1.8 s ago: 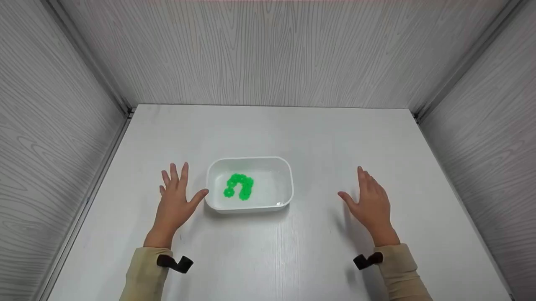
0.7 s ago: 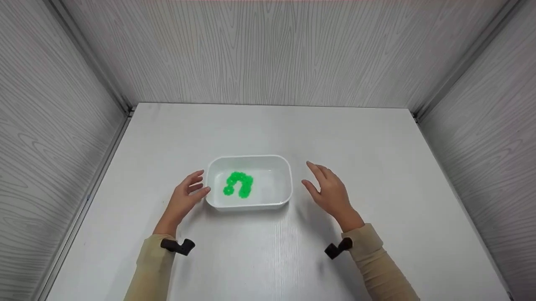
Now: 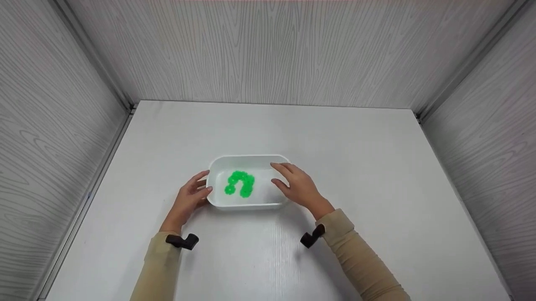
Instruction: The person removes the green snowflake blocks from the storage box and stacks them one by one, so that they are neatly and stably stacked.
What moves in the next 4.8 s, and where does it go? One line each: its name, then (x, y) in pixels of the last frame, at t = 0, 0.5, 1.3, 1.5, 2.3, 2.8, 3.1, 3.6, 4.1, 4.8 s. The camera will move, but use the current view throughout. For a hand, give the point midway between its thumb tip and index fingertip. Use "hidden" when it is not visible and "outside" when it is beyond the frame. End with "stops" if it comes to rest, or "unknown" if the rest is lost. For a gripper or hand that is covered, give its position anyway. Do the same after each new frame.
green snowflake block: (247, 190) (247, 190) (247, 190) (247, 190) (246, 189) (249, 186) (253, 183) (265, 178) (281, 176) (302, 179)
right hand: (268, 168) (257, 171) (244, 186) (243, 188) (241, 188) (245, 185) (251, 181) (263, 176) (279, 174) (298, 177)

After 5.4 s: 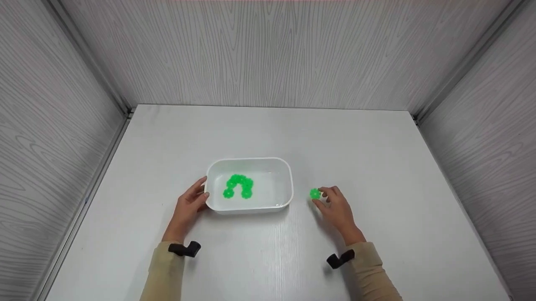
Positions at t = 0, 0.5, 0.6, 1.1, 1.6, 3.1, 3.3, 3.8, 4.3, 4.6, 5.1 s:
green snowflake block: (315, 194) (328, 196) (329, 197) stops
right hand: (312, 191) (325, 195) (326, 195) (328, 198) (328, 198) (309, 185) (303, 182) (286, 177) (269, 173) (258, 176) (247, 182)

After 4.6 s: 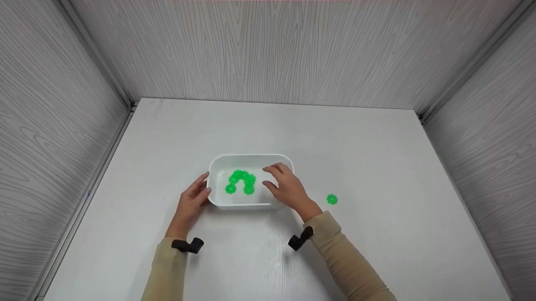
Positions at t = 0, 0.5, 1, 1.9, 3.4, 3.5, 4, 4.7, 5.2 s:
green snowflake block: (249, 190) (249, 190) (249, 190) (248, 189) (248, 191) (247, 190) (246, 186) (251, 183) (260, 182)
right hand: (260, 172) (249, 178) (248, 185) (247, 185) (246, 189) (245, 188) (243, 182) (248, 179) (256, 178)

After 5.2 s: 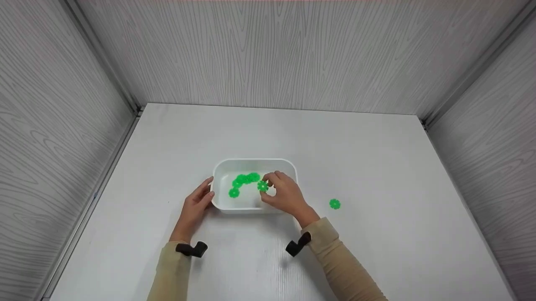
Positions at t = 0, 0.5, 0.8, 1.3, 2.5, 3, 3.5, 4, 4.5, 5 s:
green snowflake block: (263, 186) (276, 185) (286, 185) (303, 188) (336, 200) stops
right hand: (259, 182) (273, 181) (283, 181) (300, 184) (332, 196) (333, 199) (331, 198) (329, 193) (320, 189) (302, 181)

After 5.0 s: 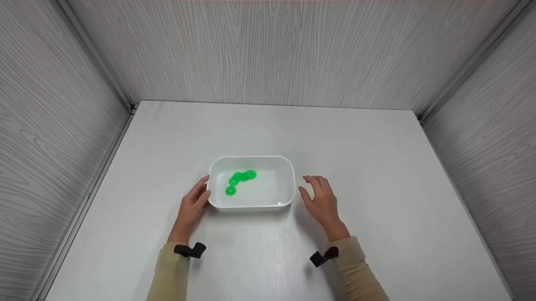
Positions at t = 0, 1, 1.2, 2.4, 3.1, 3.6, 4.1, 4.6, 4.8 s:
right hand: (299, 179) (267, 173) (262, 171) (247, 170) stops

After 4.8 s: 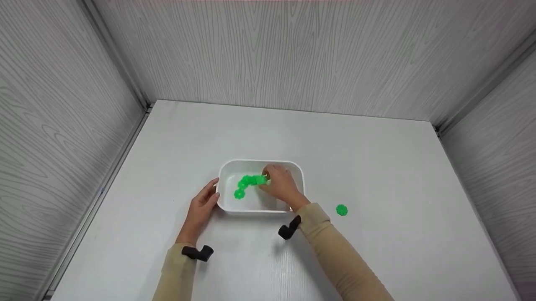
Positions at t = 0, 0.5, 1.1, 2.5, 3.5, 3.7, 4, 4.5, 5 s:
green snowflake block: (262, 180) (267, 183) (279, 181) (318, 194) (343, 205) stops
right hand: (258, 177) (263, 179) (275, 179) (315, 190) (338, 201) stops

